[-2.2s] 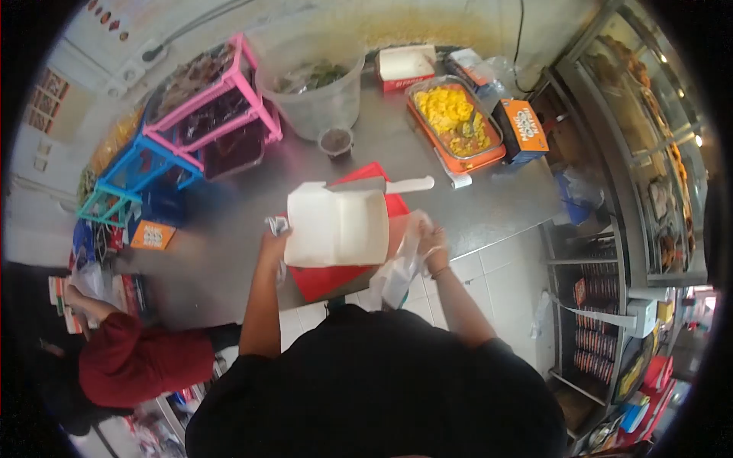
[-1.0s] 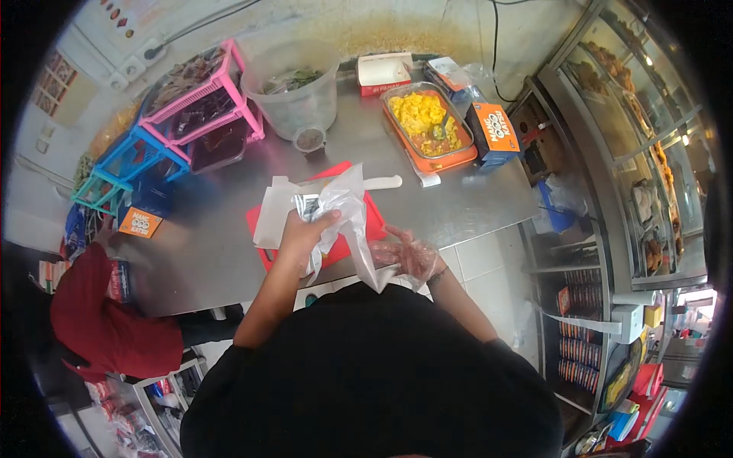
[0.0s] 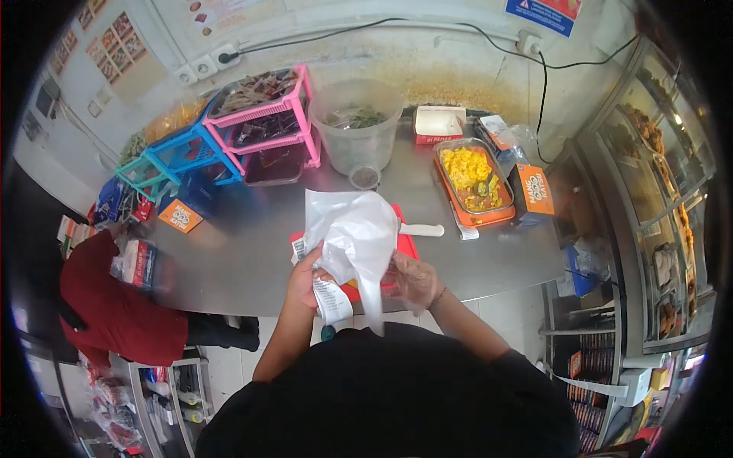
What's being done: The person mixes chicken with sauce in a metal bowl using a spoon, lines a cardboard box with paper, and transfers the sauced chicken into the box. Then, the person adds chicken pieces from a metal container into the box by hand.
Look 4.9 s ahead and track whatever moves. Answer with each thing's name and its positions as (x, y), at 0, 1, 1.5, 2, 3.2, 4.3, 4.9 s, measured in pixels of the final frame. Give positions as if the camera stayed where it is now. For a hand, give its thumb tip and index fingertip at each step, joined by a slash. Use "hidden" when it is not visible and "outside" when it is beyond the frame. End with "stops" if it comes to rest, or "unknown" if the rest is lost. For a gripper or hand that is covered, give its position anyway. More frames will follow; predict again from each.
translucent white lining paper: (355, 238) (394, 259) (396, 298) (388, 300) (390, 265) (380, 284) (387, 258)
printed paper receipt: (329, 297) (315, 285) (311, 290) (304, 287) (296, 266) (351, 255) (333, 235)
left hand: (320, 245)/(328, 244) (338, 283)/(327, 277) (340, 296)/(333, 281) (329, 289)/(321, 286) (326, 275)/(316, 259) (373, 282)/(368, 252) (366, 244)/(356, 236)
right hand: (402, 256)/(376, 258) (452, 279)/(461, 272) (449, 313)/(453, 295) (456, 300)/(460, 290) (447, 275)/(445, 256) (421, 292)/(414, 241) (402, 278)/(400, 254)

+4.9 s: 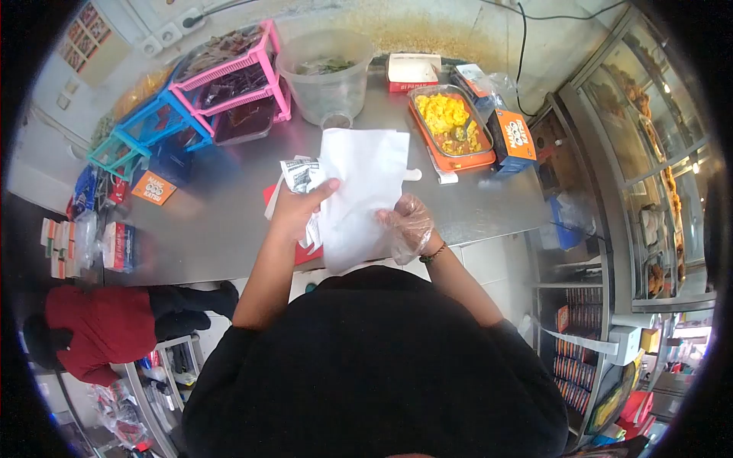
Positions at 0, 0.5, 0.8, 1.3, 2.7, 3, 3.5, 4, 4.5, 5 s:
white and orange cardboard food box: (275, 200) (275, 200) (275, 200) (275, 200) (275, 200) (275, 200) (275, 200) (263, 192) (252, 177) (263, 164)
translucent white lining paper: (361, 197) (341, 194) (345, 206) (351, 220) (284, 242) (270, 235) (272, 249) (377, 207) (304, 229) (289, 211)
printed paper receipt: (301, 175) (289, 194) (290, 211) (295, 215) (225, 214) (232, 206) (259, 205) (316, 227) (267, 224) (256, 211)
left hand: (336, 182)/(326, 174) (324, 199)/(312, 189) (316, 211)/(306, 212) (325, 216)/(315, 209) (246, 216)/(249, 206) (253, 206)/(251, 202) (271, 214)/(269, 206) (313, 233)/(315, 221) (268, 234)/(269, 224) (268, 215)/(262, 209)
right hand: (378, 218)/(375, 194) (360, 206)/(367, 181) (375, 203)/(380, 185) (369, 224)/(364, 207) (333, 227)/(319, 220) (316, 232)/(299, 216) (290, 221)/(296, 218) (407, 203)/(404, 209) (322, 214)/(331, 222) (309, 203)/(320, 212)

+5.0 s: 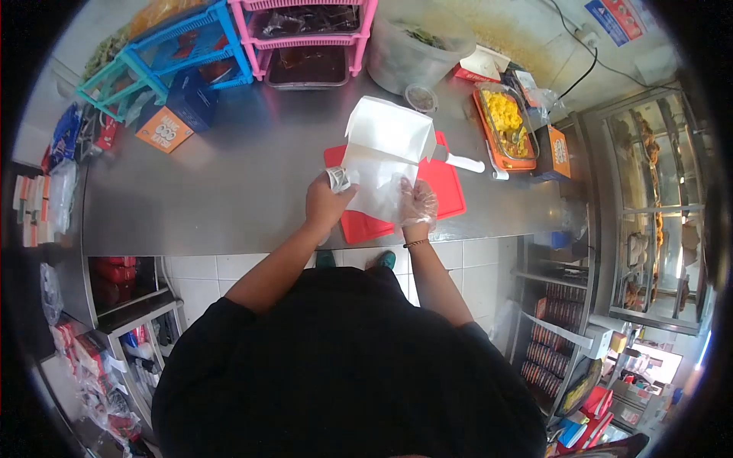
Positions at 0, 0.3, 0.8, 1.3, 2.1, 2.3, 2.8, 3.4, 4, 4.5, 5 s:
translucent white lining paper: (379, 185) (389, 181) (389, 174) (386, 166) (404, 146) (405, 145) (367, 178) (382, 200) (379, 210) (351, 218) (329, 238)
printed paper receipt: (338, 180) (338, 176) (322, 172) (352, 157) (372, 180) (393, 199) (320, 206) (347, 158) (323, 185) (303, 199) (282, 206)
left hand: (357, 187)/(344, 177) (362, 179)/(349, 166) (366, 174)/(351, 149) (364, 177)/(358, 159) (395, 192)/(386, 148) (408, 222)/(402, 159) (343, 157)/(358, 159) (365, 197)/(363, 166) (357, 198)/(345, 176) (330, 212)/(323, 197) (307, 226)/(298, 200)
right hand: (402, 180)/(409, 192) (410, 181)/(414, 189) (405, 193)/(415, 194) (402, 168)/(414, 185) (415, 154)/(422, 171) (410, 162)/(421, 169) (401, 198)/(392, 188) (399, 190)/(398, 178) (392, 191)/(391, 172) (358, 204)/(352, 189) (328, 224)/(320, 198)

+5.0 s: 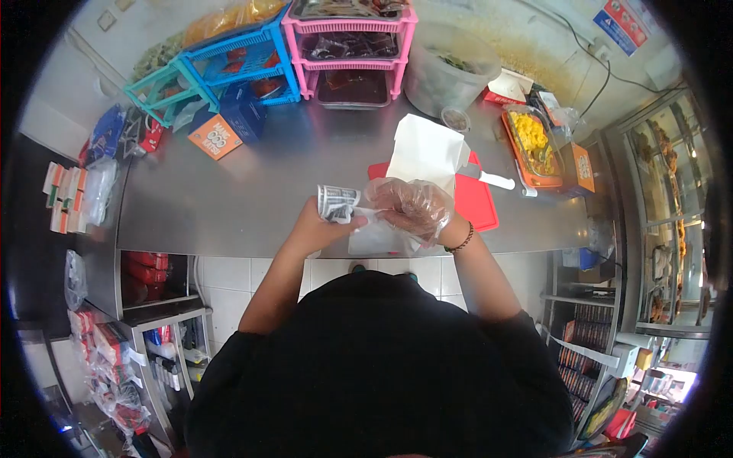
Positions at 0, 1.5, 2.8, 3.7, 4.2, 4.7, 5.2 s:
white and orange cardboard food box: (426, 156) (426, 156) (426, 156) (426, 156) (461, 174) (443, 176) (448, 173)
translucent white lining paper: (380, 232) (388, 197) (431, 146) (436, 204) (444, 196) stops
printed paper receipt: (338, 204) (331, 191) (392, 115) (449, 203) (426, 177) (418, 214) (433, 211)
left hand: (360, 222)/(352, 200) (369, 209)/(355, 180) (409, 140)/(397, 124) (434, 196)/(440, 198) (427, 185)/(426, 174) (428, 219)/(418, 211) (432, 213)/(429, 204)
right hand: (382, 217)/(376, 193) (431, 220)/(428, 216) (438, 165)/(439, 161) (461, 219)/(469, 209) (437, 205)/(450, 199) (439, 202)/(447, 202) (454, 202)/(458, 199)

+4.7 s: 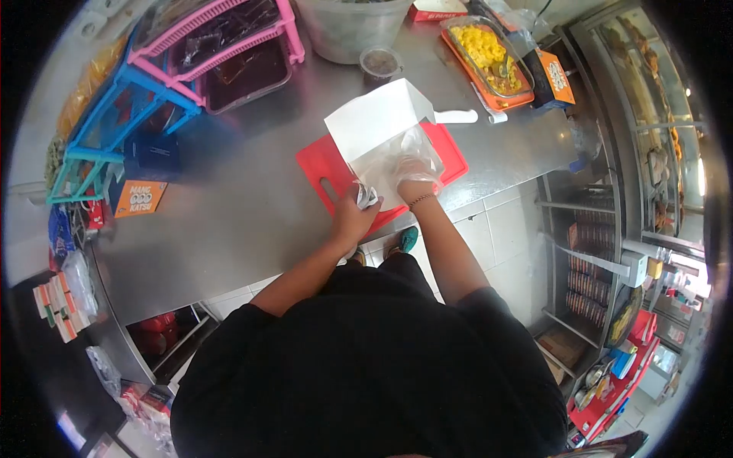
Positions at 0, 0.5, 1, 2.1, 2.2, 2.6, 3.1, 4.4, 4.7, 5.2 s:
white and orange cardboard food box: (383, 140) (386, 138) (383, 141) (370, 146) (370, 145) (375, 139) (375, 139) (360, 137) (358, 136) (370, 129)
translucent white lining paper: (393, 164) (394, 165) (398, 168) (383, 166) (382, 166) (379, 161) (380, 159) (370, 162) (369, 161) (371, 143)
printed paper receipt: (365, 196) (379, 194) (334, 175) (312, 196) (306, 198) (310, 190) (306, 219) (312, 229) (309, 227) (422, 208)
left hand: (379, 199)/(366, 191) (378, 198)/(372, 187) (376, 196)/(373, 196) (360, 208)/(360, 204) (356, 210)/(355, 206) (362, 208)/(361, 203) (364, 223)/(366, 211) (364, 220)/(372, 190) (363, 218)/(365, 178) (412, 218)/(427, 176)
right hand: (390, 167)/(399, 161) (406, 163)/(410, 156) (416, 165)/(413, 153) (387, 178)/(397, 173) (387, 185)/(395, 182) (379, 169)/(388, 168) (367, 175)/(368, 168) (377, 165)/(385, 163) (384, 154)/(388, 153) (505, 278)/(509, 271)

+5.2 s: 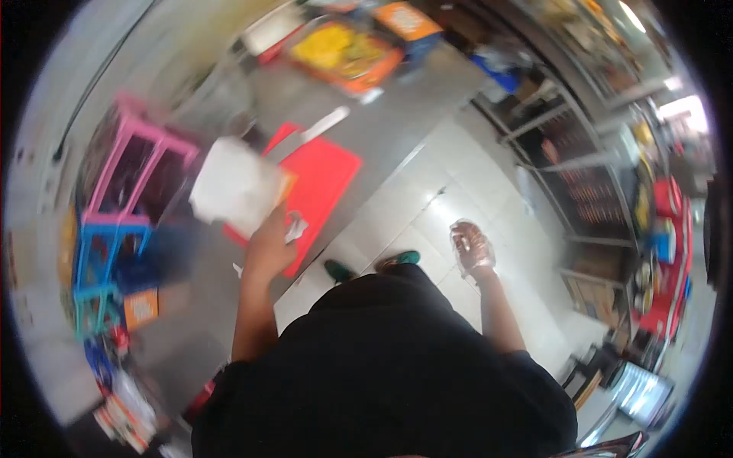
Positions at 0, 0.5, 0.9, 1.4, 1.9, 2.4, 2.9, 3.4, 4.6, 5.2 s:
white and orange cardboard food box: (240, 187) (219, 183) stops
printed paper receipt: (294, 227) (457, 215) (526, 154) (622, 152) (626, 191) (610, 202) (526, 301) (398, 326) (203, 200) (219, 191)
metal bowl of sauced chicken: hidden (644, 277) (644, 277) (644, 277) (645, 276) (621, 230) (551, 263) (429, 281) (222, 188) (240, 180)
black long-handled spoon: hidden hidden hidden (641, 281) (641, 281) (623, 227) (554, 245) (427, 261) (242, 176) (251, 184)
left hand: (290, 239)/(284, 200) (472, 233)/(484, 200) (529, 162)/(533, 146) (623, 153)/(625, 148) (629, 191)/(623, 181) (614, 198)/(607, 189) (541, 285)/(531, 283) (408, 318)/(400, 303) (215, 207)/(183, 198) (231, 204)/(195, 182)
right hand: (452, 239)/(453, 230) (516, 255)/(517, 246) (586, 216)/(584, 213) (581, 303)/(580, 300) (642, 278)/(639, 278) (619, 248)/(615, 248) (562, 257)/(553, 251) (486, 251)/(482, 231) (284, 170)/(270, 166) (278, 186)/(284, 192)

